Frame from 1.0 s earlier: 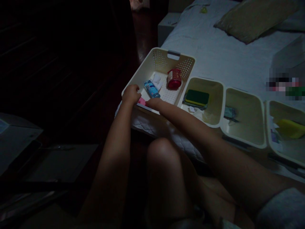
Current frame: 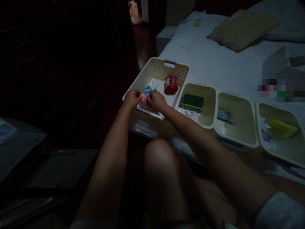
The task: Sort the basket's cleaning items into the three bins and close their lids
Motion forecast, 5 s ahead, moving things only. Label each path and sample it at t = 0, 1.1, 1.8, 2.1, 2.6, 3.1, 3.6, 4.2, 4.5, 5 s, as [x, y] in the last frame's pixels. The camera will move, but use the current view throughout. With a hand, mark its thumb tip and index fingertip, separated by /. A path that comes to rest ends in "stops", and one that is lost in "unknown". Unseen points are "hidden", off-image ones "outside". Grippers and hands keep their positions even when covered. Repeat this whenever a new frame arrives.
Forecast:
pink cloth with grey trim: [144, 101] [175, 88] [284, 87] outside [284, 134] [288, 124] [297, 128] [303, 132] outside [299, 146]
left hand: [142, 98]/[141, 95] [164, 72]/[167, 70] [302, 36]/[277, 47] outside/[300, 89] [301, 104]/[293, 108] outside [288, 77]/[271, 89] [267, 98]/[253, 100] [295, 98]/[271, 101] [270, 108]/[254, 114]
right hand: [150, 96]/[149, 96] [198, 67]/[192, 64] outside outside outside outside/[296, 123] outside outside outside outside

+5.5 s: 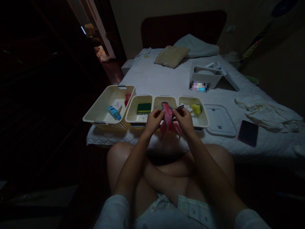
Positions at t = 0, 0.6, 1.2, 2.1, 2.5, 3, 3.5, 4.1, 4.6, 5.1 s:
pink cloth with grey trim: [168, 118] [168, 122] [166, 126] [166, 123] [166, 120] [172, 115] [165, 122] [167, 118] stops
left hand: [166, 111]/[165, 113] [167, 114]/[170, 113] [166, 114]/[169, 113] [157, 115]/[155, 114] [158, 112]/[159, 110] [168, 121]/[167, 116] [158, 113]/[158, 110] [159, 114]/[159, 112] [155, 111]/[154, 111] [156, 112]/[152, 114]
right hand: [173, 109]/[174, 111] [169, 112]/[169, 112] [170, 117]/[166, 115] [172, 112]/[173, 105] [173, 111]/[175, 110] [178, 100]/[179, 100] [171, 112]/[170, 113] [175, 110]/[174, 110] stops

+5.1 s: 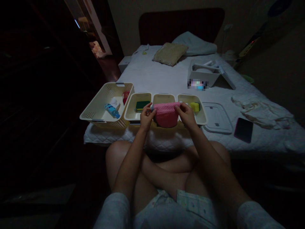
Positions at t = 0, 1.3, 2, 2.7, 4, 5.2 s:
pink cloth with grey trim: [166, 114] [169, 116] [167, 111] [166, 115] [169, 112] [164, 120]
left hand: [156, 110]/[152, 112] [169, 122]/[166, 115] [164, 120]/[166, 116] [160, 116]/[162, 113] [147, 105]/[146, 106] [159, 115]/[162, 112]
right hand: [175, 106]/[175, 109] [173, 106]/[175, 107] [171, 107]/[176, 107] [170, 113]/[168, 111] [191, 99]/[193, 103] [159, 114]/[160, 114]

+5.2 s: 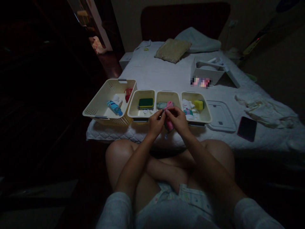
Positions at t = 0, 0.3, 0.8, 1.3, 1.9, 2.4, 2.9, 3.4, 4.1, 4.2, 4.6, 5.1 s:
pink cloth with grey trim: [169, 118] [168, 119] [164, 116] [167, 114] [165, 112] [165, 112] [165, 115] [165, 116] [171, 113] [172, 113] [171, 110] [175, 112]
left hand: [165, 112]/[167, 110] [166, 116]/[166, 108] [154, 113]/[154, 108] [160, 113]/[160, 108] [161, 113]/[158, 110] [157, 113]/[156, 109] [154, 114]/[154, 112] [159, 114]/[155, 111] [163, 117]/[159, 112] [165, 119]/[162, 112] [165, 117]/[162, 111] [170, 119]/[167, 116]
right hand: [165, 111]/[166, 111] [167, 111]/[163, 110] [171, 111]/[173, 104] [170, 112]/[169, 110] [171, 113]/[170, 113] [175, 115]/[172, 110] [174, 117]/[174, 112] [173, 113]/[173, 113] [178, 111]/[180, 105] [179, 111]/[181, 104] [179, 107]/[179, 104] [179, 109]/[181, 106]

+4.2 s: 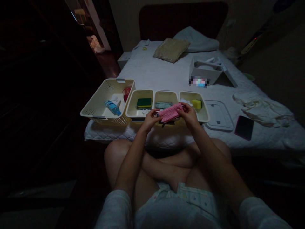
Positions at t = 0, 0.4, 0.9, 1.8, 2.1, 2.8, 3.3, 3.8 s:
pink cloth with grey trim: [170, 113] [168, 110] [173, 112] [198, 109] [197, 111] [197, 113] [194, 112] [194, 112]
left hand: [163, 118]/[160, 112] [163, 117]/[160, 111] [168, 119]/[164, 116] [195, 115]/[194, 111] [196, 117]/[197, 113] [195, 117]/[195, 117] [187, 112]/[187, 113] [142, 108]/[143, 107]
right hand: [177, 110]/[179, 103] [176, 106]/[177, 104] [176, 108]/[179, 106] [200, 105]/[201, 100] [199, 106]/[197, 105] [199, 109]/[196, 108] [194, 108]/[194, 108] [153, 105]/[153, 102]

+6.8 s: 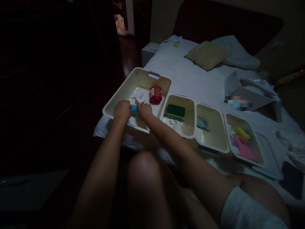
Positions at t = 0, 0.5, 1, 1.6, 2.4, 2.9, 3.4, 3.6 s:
small blue bottle: [134, 108] [139, 108] [163, 97] [199, 118] [194, 112] [199, 117] [201, 120] [204, 118]
left hand: [128, 106]/[129, 106] [129, 106]/[129, 104] [159, 98]/[159, 91] [203, 128]/[201, 115] [204, 127]/[195, 117] [211, 133]/[202, 124] [213, 136]/[204, 128] [213, 133]/[203, 123]
right hand: [140, 108]/[140, 107] [149, 106]/[147, 103] [181, 95]/[172, 92] [224, 120]/[210, 117] [216, 108]/[216, 98] [221, 111]/[208, 109] [221, 113]/[209, 113] [222, 112]/[215, 113]

